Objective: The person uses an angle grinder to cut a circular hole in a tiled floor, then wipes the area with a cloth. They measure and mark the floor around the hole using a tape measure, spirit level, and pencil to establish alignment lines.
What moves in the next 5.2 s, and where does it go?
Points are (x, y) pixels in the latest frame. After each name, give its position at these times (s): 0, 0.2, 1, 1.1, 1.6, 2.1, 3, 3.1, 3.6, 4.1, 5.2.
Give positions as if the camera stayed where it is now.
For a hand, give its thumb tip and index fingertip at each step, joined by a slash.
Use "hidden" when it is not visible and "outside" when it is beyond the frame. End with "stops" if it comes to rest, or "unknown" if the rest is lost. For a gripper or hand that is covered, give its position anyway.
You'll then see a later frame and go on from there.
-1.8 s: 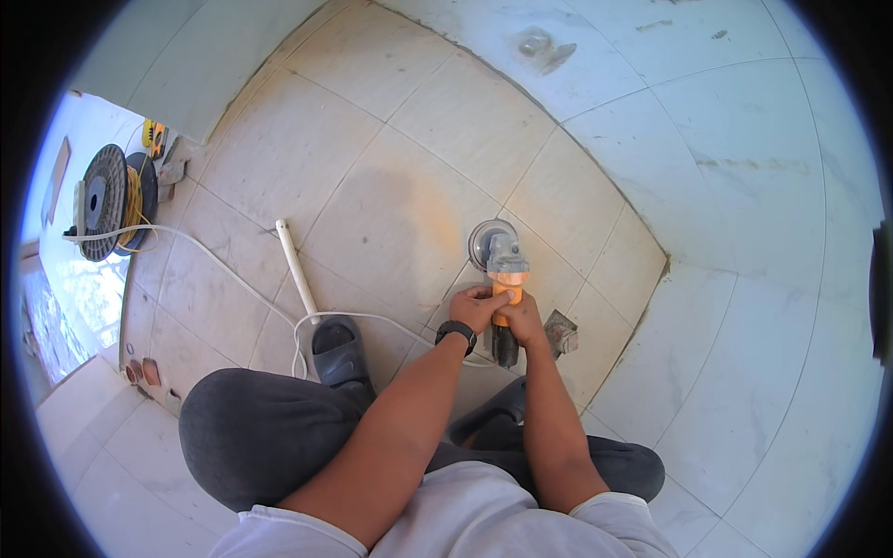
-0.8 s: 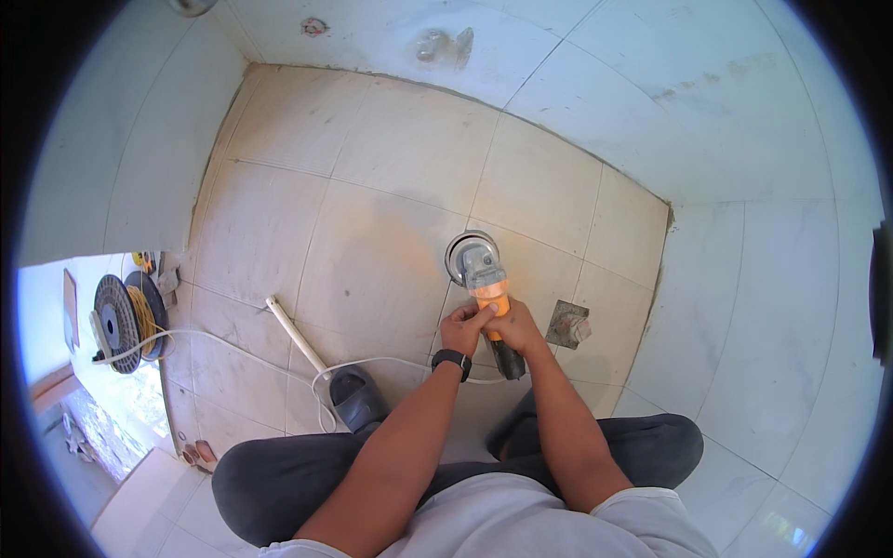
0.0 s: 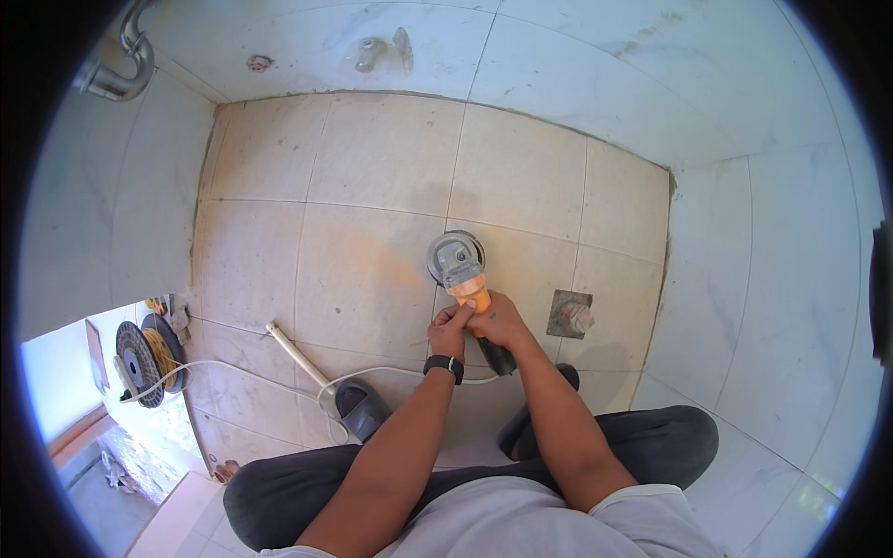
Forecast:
orange angle grinder: (470, 292) (468, 292) (459, 290) (459, 289) (457, 293) (455, 290) (454, 290) (453, 290) (452, 287) (445, 291) (432, 299)
left hand: (469, 301)/(466, 305) (469, 303)/(465, 308) (451, 300)/(452, 301) (451, 300)/(452, 302) (451, 302)/(452, 304) (449, 298)/(450, 300) (445, 299)/(447, 298) (442, 301)/(445, 295) (444, 296)/(446, 292) (436, 300)/(439, 293) (420, 309)/(424, 300)
right hand: (463, 316)/(474, 307) (463, 318)/(473, 309) (454, 316)/(463, 306) (453, 316)/(462, 306) (451, 321)/(460, 308) (449, 317)/(458, 307) (447, 318)/(456, 306) (447, 320)/(458, 307) (447, 316)/(456, 306) (443, 320)/(451, 308) (429, 328)/(441, 316)

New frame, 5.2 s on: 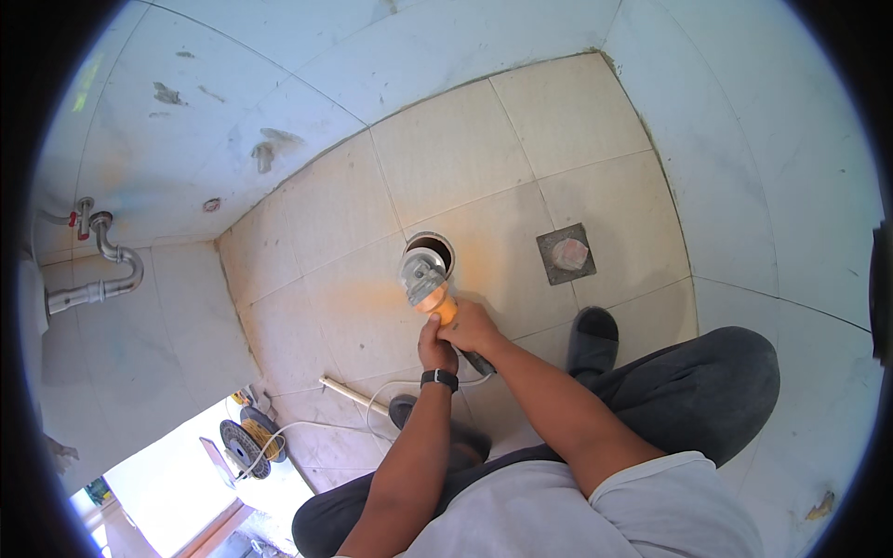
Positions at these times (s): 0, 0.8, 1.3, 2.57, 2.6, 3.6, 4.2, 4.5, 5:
orange angle grinder: (437, 301) (421, 289) (443, 226) (321, 392) (321, 397) (295, 399) stops
left hand: (430, 315)/(438, 303) (408, 313)/(419, 300) (461, 321)/(435, 292) (363, 411)/(346, 402) (362, 413)/(344, 405) (325, 402)/(312, 416) (327, 401)/(313, 418) (328, 400)/(314, 417) (329, 403)/(305, 420)
right hand: (439, 328)/(451, 313) (419, 313)/(431, 294) (431, 238)/(439, 233) (417, 350)/(422, 335) (435, 333)/(442, 318) (438, 270)/(433, 231) (420, 311)/(422, 261) (476, 273)/(479, 215) (466, 335)/(470, 282)

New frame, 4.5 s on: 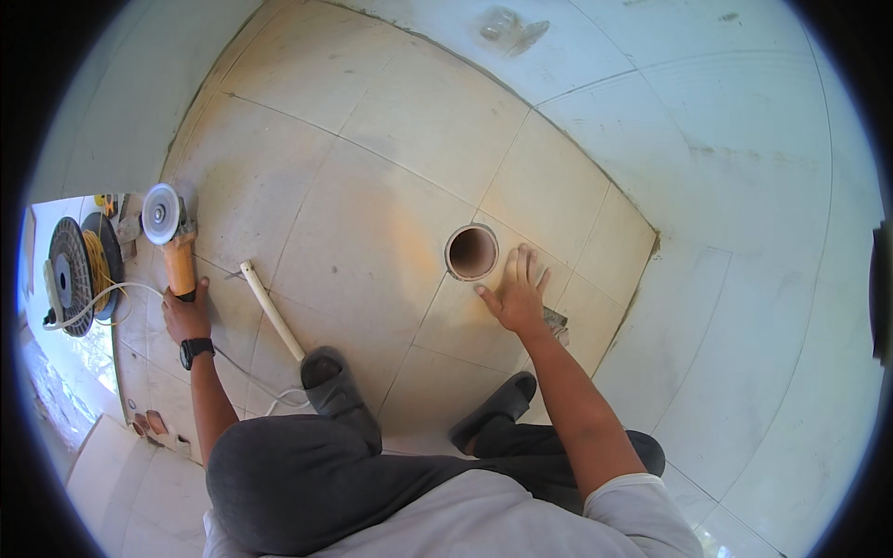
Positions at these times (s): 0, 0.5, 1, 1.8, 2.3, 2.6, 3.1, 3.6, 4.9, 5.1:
short white PVC pipe: (272, 311) (272, 311) (270, 309) (189, 364) (163, 416) (169, 438) stops
left hand: (204, 279)/(170, 287) (202, 282)/(159, 284) (286, 318)/(261, 304) (207, 364)/(198, 364) (175, 408)/(162, 423) (220, 351)/(191, 321) (273, 180)/(256, 108) (504, 145)/(472, 146) (373, 12)/(386, 41) (47, 297)/(40, 242)
right hand: (478, 288)/(518, 251) (426, 328)/(463, 288) (404, 317)/(438, 272) (421, 322)/(424, 276) (447, 311)/(445, 278) (390, 295)/(403, 244) (539, 228)/(508, 201) (595, 114)/(531, 110) (620, 236)/(621, 207) (600, 330)/(603, 280)

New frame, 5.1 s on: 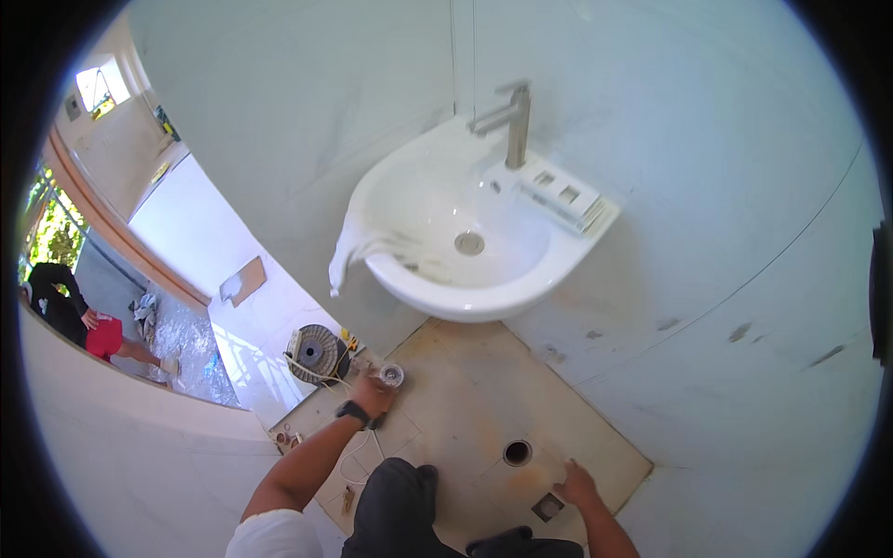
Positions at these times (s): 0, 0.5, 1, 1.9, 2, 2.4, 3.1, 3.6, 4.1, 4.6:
white cloth rag: (357, 251) (387, 255) (117, 102) (263, 393) (302, 336) (311, 453) (481, 351) (408, 354) (326, 431) (393, 475)
left hand: (395, 387)/(386, 369) (386, 246)/(375, 246) (159, 162)/(171, 155) (278, 392)/(275, 400) (300, 374)/(307, 363) (293, 382)/(299, 395) (406, 425)/(415, 415) (380, 427)/(382, 417) (309, 407)/(308, 403) (303, 431)/(299, 436)
right hand: (549, 484)/(562, 468) (593, 503)/(610, 483) (545, 504)/(543, 467) (551, 532)/(558, 488) (529, 538)/(532, 495) (543, 547)/(546, 510) (519, 555)/(514, 525) outside/(529, 538) (558, 548)/(578, 511) (637, 525)/(665, 488)

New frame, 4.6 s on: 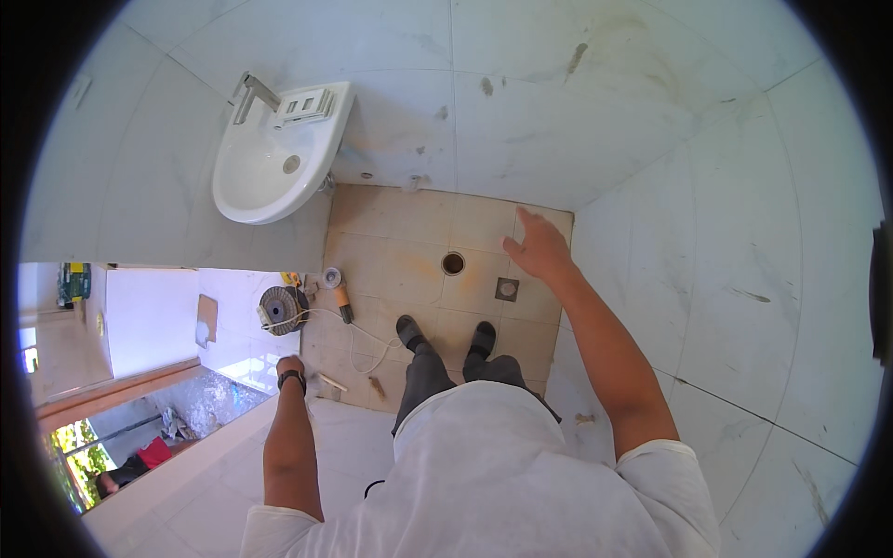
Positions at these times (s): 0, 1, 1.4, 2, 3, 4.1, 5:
white cloth rag: (343, 319) (473, 281) (601, 211) (596, 232) (528, 144) (552, 339) (303, 317)
left hand: (298, 350)/(300, 358) (445, 326)/(444, 314) (414, 323)/(408, 289) (401, 319)/(392, 282) (434, 303)/(417, 281) (333, 258)/(363, 244) (315, 327)/(314, 324)
right hand: (501, 250)/(508, 215) (451, 332)/(443, 300) (652, 232)/(656, 224) (629, 224)/(634, 215) (487, 243)/(485, 229) (552, 307)/(553, 305) (395, 274)/(377, 250)

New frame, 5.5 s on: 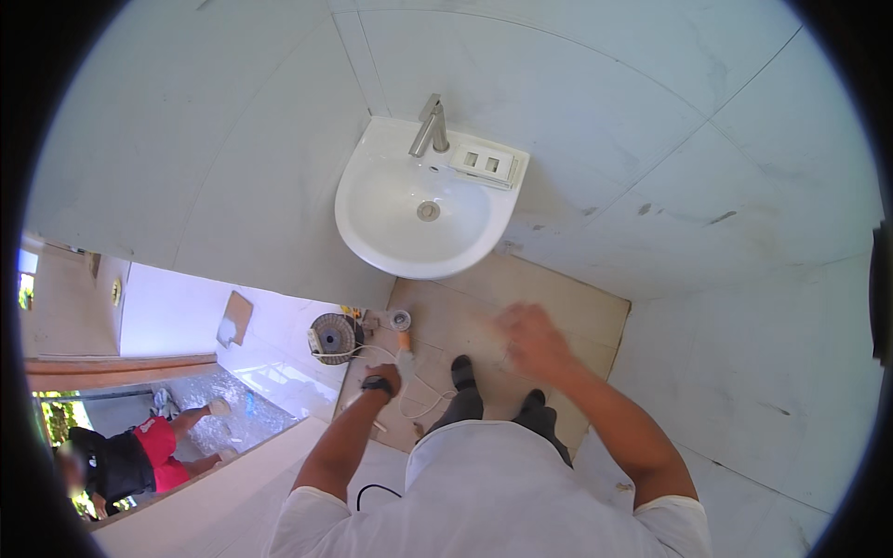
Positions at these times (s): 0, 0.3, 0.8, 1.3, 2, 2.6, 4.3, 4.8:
white cloth rag: (409, 384) (351, 325) (408, 273) (425, 277) stops
green tape measure: hidden hidden hidden hidden (582, 501) (512, 348) (390, 352) (451, 359)
left hand: (395, 373)/(391, 369) (344, 334)/(345, 330) (400, 254)/(388, 242) (423, 282)/(412, 261) (478, 343)/(478, 334) (524, 348)/(522, 333) (404, 349)/(392, 342) (470, 357)/(454, 352)
right hand: (513, 348)/(509, 320) (607, 359)/(619, 347) (563, 479)/(564, 473) (542, 476)/(547, 472) (615, 473)/(602, 474) (583, 434)/(587, 420) (563, 483)/(566, 475) (595, 527)/(592, 527)

